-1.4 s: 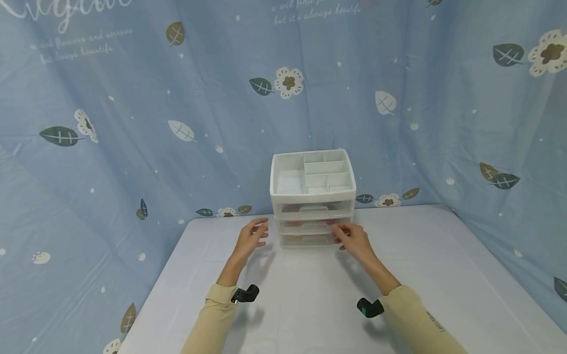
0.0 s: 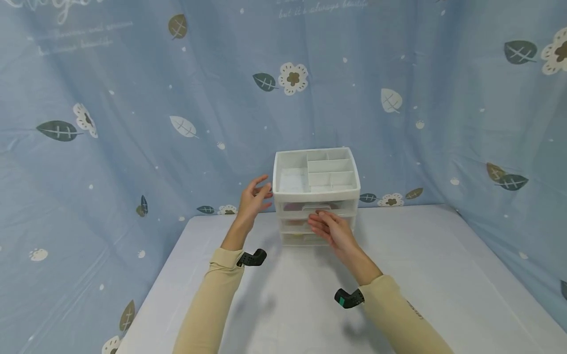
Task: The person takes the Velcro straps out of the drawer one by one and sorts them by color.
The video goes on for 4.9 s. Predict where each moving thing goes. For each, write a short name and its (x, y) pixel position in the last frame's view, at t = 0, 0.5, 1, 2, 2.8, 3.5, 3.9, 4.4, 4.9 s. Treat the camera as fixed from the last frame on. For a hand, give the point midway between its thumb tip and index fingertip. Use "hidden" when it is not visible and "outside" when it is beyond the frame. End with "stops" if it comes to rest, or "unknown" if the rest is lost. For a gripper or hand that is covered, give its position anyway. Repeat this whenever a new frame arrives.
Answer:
clear plastic drawer: (316, 207) (316, 207) (318, 209) (318, 211) (318, 217) (319, 223) (320, 226) stops
right hand: (317, 212) (319, 210) (321, 210) (320, 213) (321, 222) (321, 232) (321, 238) stops

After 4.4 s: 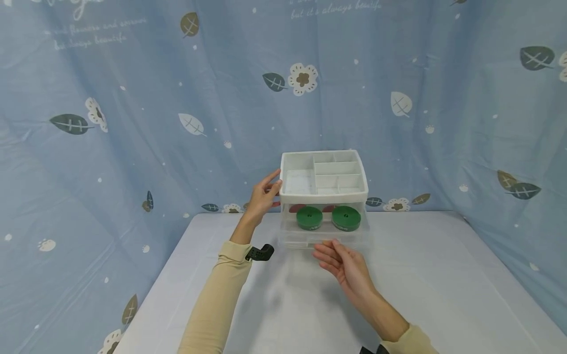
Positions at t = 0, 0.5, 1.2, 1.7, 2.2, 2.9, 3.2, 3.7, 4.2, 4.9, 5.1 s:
right hand: (327, 243) (327, 244) (324, 247) (316, 252) (321, 255) (326, 234) (328, 226) (331, 225) stops

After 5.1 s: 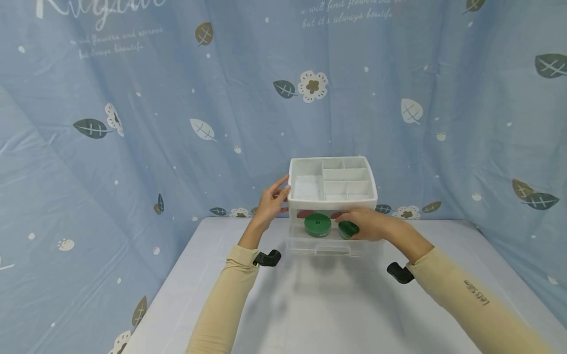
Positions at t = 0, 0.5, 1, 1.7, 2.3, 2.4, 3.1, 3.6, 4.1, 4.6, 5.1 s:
green Velcro strap roll: (351, 227) (350, 229) (348, 229) (346, 229) (347, 228) (347, 228) (350, 226) (356, 222) (368, 219) (386, 217) (395, 223)
right hand: (342, 234) (344, 239) (342, 237) (340, 237) (340, 236) (341, 235) (342, 231) (348, 228) (360, 224) (377, 219) (388, 226)

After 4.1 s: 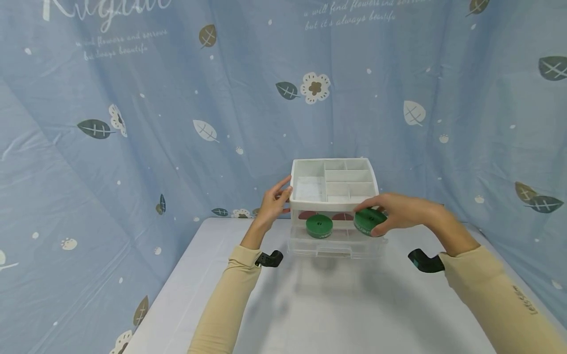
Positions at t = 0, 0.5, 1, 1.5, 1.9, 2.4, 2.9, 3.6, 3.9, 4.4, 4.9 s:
green Velcro strap roll: (370, 220) (388, 219) (397, 225) (397, 235) (394, 237) (390, 236) (387, 237) stops
right hand: (362, 226) (379, 221) (390, 228) (389, 238) (388, 241) stops

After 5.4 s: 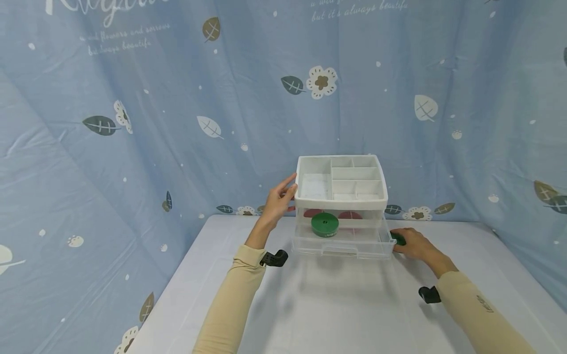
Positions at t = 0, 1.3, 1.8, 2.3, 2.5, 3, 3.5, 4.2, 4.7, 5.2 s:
right hand: (393, 242) (398, 238) (400, 233) (398, 231) (397, 229) (386, 221) (368, 223) (341, 230) (329, 231) (318, 230)

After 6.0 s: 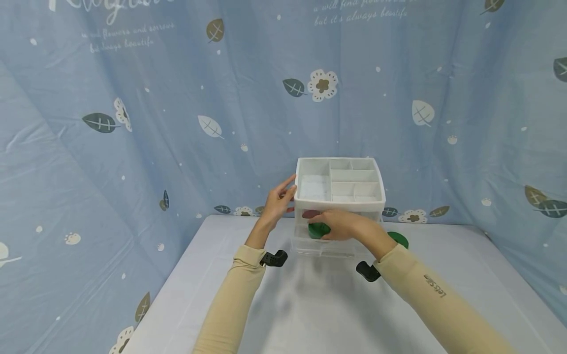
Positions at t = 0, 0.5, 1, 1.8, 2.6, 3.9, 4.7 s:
green Velcro strap roll: (320, 229) (318, 229) (318, 230) (319, 228) (327, 226) (379, 220) (410, 225)
right hand: (313, 235) (312, 236) (310, 237) (311, 236) (318, 232) (372, 224) (401, 228)

